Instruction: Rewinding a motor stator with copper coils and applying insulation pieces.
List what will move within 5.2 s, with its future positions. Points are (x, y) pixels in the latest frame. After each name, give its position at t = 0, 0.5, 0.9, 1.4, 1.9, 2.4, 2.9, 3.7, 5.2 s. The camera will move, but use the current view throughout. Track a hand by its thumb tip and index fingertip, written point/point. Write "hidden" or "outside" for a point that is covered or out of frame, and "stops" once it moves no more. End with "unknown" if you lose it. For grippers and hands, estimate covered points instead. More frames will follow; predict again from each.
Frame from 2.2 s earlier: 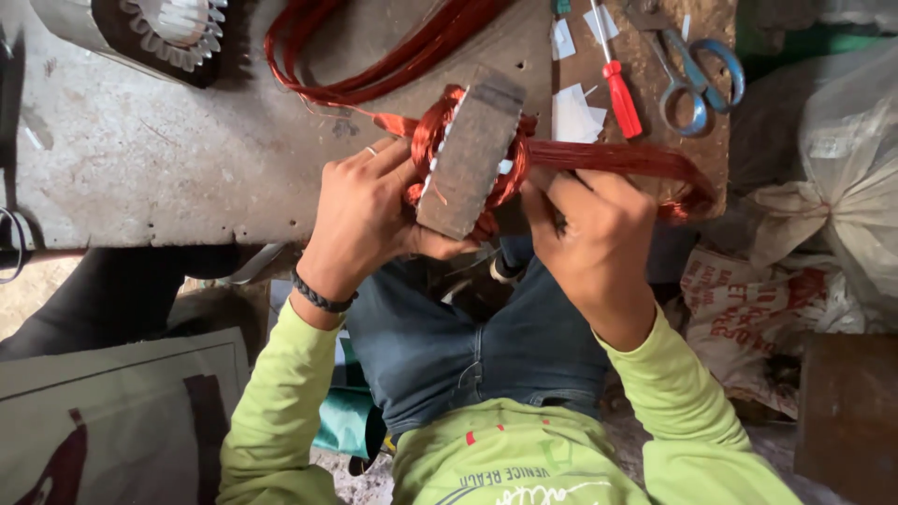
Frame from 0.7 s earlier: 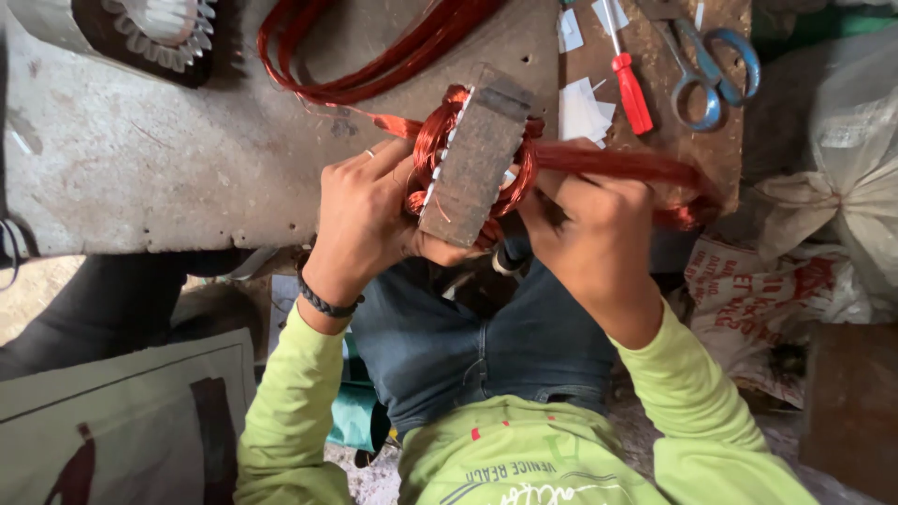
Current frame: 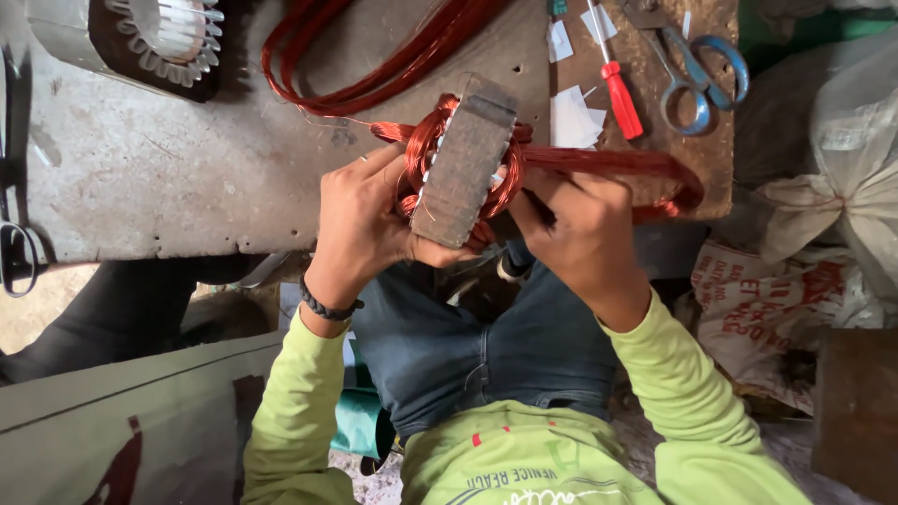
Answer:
steel stator with copper windings: (464, 166) (466, 168) (466, 170) (469, 170) (471, 171) (471, 167) (470, 168) (471, 170) (447, 156)
left hand: (474, 250)/(439, 155) (469, 243)/(431, 165) (467, 247)/(430, 167) (473, 259)/(427, 179) (473, 246)/(430, 175) (475, 253)/(435, 167) (479, 248)/(435, 165) (478, 256)/(433, 170) (466, 248)/(420, 117)
right hand: (513, 194)/(513, 169) (526, 190)/(527, 169) (534, 189)/(537, 171) (534, 193)/(536, 176) (517, 200)/(514, 180) (511, 198)/(509, 181) (513, 196)/(515, 181) (515, 200)/(516, 183) (504, 186)/(504, 166)

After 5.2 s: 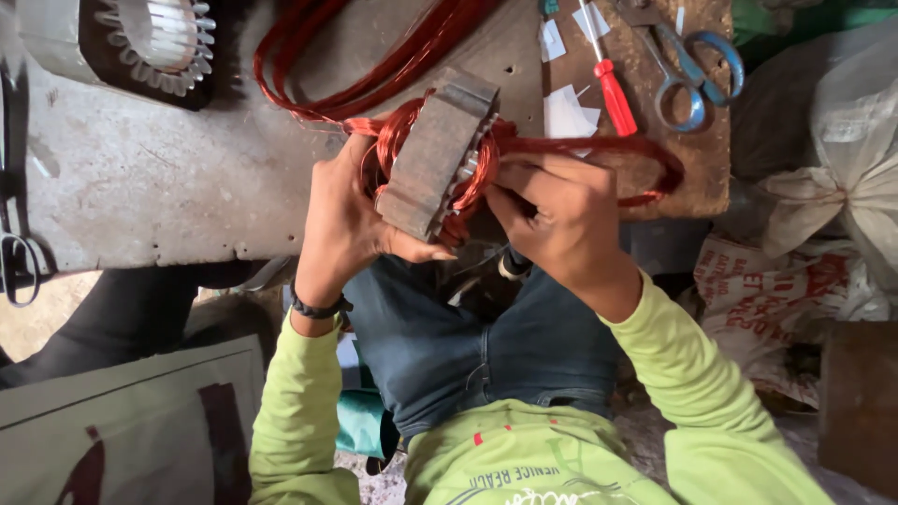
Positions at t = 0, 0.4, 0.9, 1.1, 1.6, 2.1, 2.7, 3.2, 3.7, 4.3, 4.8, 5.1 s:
steel stator with copper windings: (436, 157) (429, 150) (453, 166) (447, 184) (455, 188) (440, 172) (467, 164) stops
copper wire coil: (589, 146) (587, 138) (595, 159) (592, 170) (590, 200) (539, 198) (526, 229) (511, 230) (513, 232) (581, 274) stops
left hand: (459, 248)/(408, 119) (455, 246)/(409, 115) (456, 249)/(413, 174) (448, 240)/(421, 182) (453, 274)/(384, 174) (436, 154)/(355, 73) (369, 160)/(394, 129) (406, 208)/(416, 182) (410, 181)/(446, 141) (419, 183)/(451, 138) (427, 191)/(446, 154) (390, 209)/(425, 192)
right hand: (493, 185)/(492, 165) (491, 163)/(500, 150) (512, 192)/(514, 174) (519, 204)/(504, 185) (521, 242)/(507, 221) (540, 162)/(545, 144) (546, 185)/(549, 178) (523, 198)/(522, 189) (522, 201)/(500, 164) (514, 198)/(508, 177) (511, 189)/(516, 179) (517, 199)/(525, 185)

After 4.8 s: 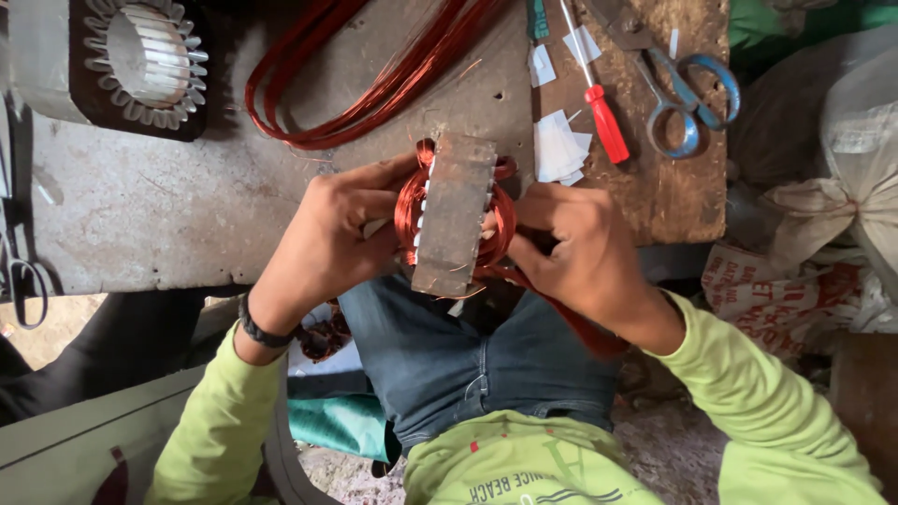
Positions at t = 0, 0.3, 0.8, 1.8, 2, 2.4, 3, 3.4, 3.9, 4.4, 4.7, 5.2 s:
steel stator with copper windings: (455, 215) (456, 211) (460, 217) (481, 165) (474, 177) (475, 184) (450, 203) (444, 206) (443, 208) (438, 209) stops
copper wire coil: (568, 311) (572, 312) (579, 285) (563, 281) (562, 281) (565, 285) (540, 306) hidden hidden hidden hidden (533, 314)
small white insulation piece: hidden hidden hidden (624, 226) (635, 232) (637, 235) (496, 230) (485, 223) (480, 221) (475, 225) (478, 227) (483, 230)
left hand: (419, 236)/(436, 202) (384, 252)/(418, 235) (418, 270)/(431, 210) (491, 214)/(411, 157) (482, 234)/(427, 184) (480, 244)/(440, 195) (467, 273)/(433, 196) (464, 270)/(429, 195) (467, 273)/(431, 195) (460, 277)/(429, 201) stops
right hand: (502, 233)/(508, 222) (509, 242)/(517, 227) (598, 206)/(577, 173) (638, 238)/(640, 235) (664, 232)/(645, 233) (656, 231)/(654, 227) (516, 234)/(511, 225) (497, 230)/(497, 222) (496, 235)/(493, 220) (494, 234)/(489, 219) (489, 233)/(487, 225) (498, 237)/(498, 228)

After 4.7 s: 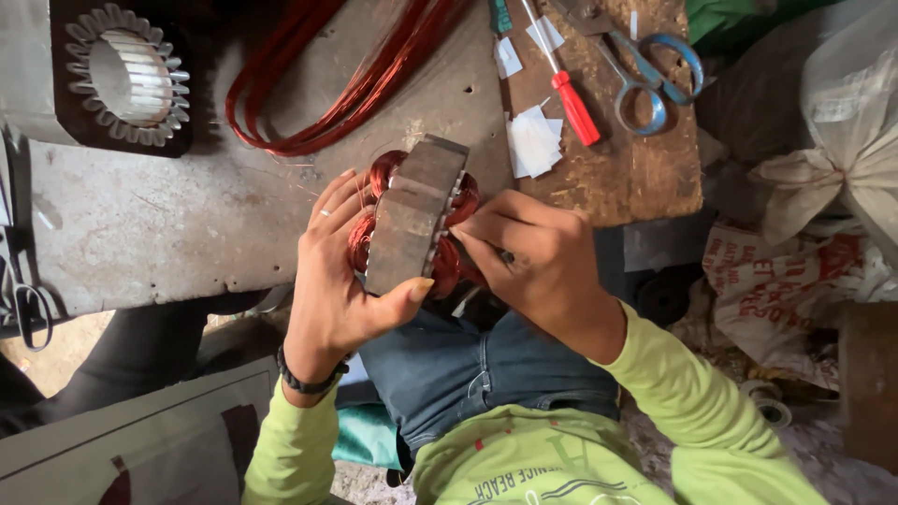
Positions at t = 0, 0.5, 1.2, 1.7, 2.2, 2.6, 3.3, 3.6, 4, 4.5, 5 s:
steel stator with copper windings: (415, 215) (417, 217) (414, 213) (431, 186) (399, 169) (348, 201) (391, 252) (392, 233) (381, 242) stops
copper wire coil: hidden (518, 309) (530, 330) (526, 307) (507, 270) (508, 259) (563, 261) (576, 235) (563, 276) (565, 270) (532, 239)
left hand: (434, 284)/(405, 212) (433, 282)/(402, 209) (433, 283)/(410, 209) (452, 224)/(390, 146) (441, 211)/(391, 77) (366, 180)/(286, 117) (406, 279)/(311, 222) (416, 272)/(287, 206) (554, 390)/(560, 404) (531, 350)/(536, 324) (481, 281)/(502, 256)
right hand: (465, 231)/(462, 223) (475, 235)/(473, 225) (445, 209)/(490, 175) (489, 251)/(473, 234) (535, 292)/(512, 227) (606, 287)/(601, 323) (676, 276)/(663, 308) (703, 263)/(684, 300) (632, 395)/(631, 374) (558, 307)/(605, 304) (469, 285)/(430, 222)

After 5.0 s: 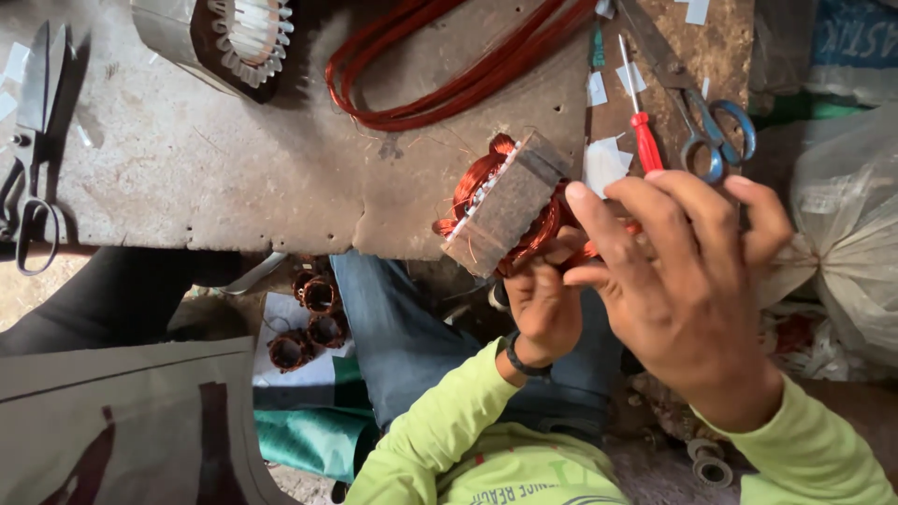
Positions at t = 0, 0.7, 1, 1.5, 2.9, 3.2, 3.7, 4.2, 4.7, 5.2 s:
steel stator with copper windings: (507, 205) (512, 207) (522, 225) (519, 223) (501, 225) (499, 219) (490, 222) (498, 220) (486, 219) (496, 223)
copper wire coil: (589, 248) (606, 234) (617, 214) (601, 224) (629, 185) (630, 189) (615, 200) (624, 203) (604, 210) (611, 220)
left hand: (544, 275)/(565, 256) (479, 266)/(407, 162) (481, 274)/(431, 212) (487, 243)/(517, 234) (453, 220)/(463, 200) (456, 217)/(465, 193) (459, 220)/(466, 189) (455, 213)/(466, 190) (454, 224)/(467, 201) (448, 230)/(465, 212)
right hand: (567, 266)/(576, 191) (564, 240)/(622, 143) (581, 227)/(636, 128) (597, 207)/(609, 159) (565, 210)/(557, 202) (564, 207)/(560, 200) (557, 230)/(570, 220) (565, 220)/(553, 208) (535, 235)/(559, 234) (544, 249)/(556, 238)

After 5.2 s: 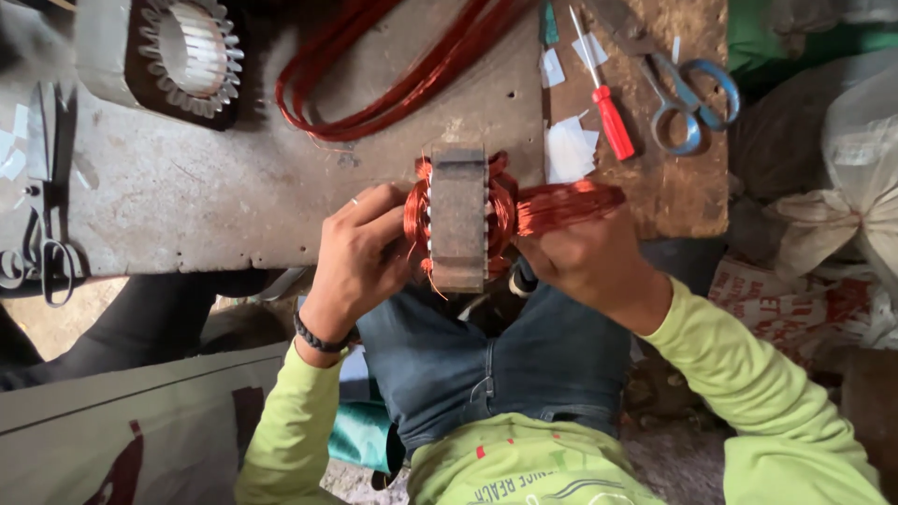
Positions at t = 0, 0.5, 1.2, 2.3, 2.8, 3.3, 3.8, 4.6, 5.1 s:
copper wire coil: (567, 205) (571, 192) (572, 201) (541, 207) (541, 207) (541, 207) (541, 207) (568, 206) (583, 199)
left hand: (415, 234)/(425, 214) (419, 220)/(423, 200) (422, 228)/(426, 208) (418, 248)/(414, 233) (419, 237)/(424, 219) (419, 236)/(419, 222) (420, 246)/(424, 223) (416, 234)/(419, 216) (415, 238)/(416, 223)
right hand: (518, 240)/(527, 227) (517, 231)/(522, 219) (515, 234)/(522, 218) (747, 36)/(770, 8) unknown

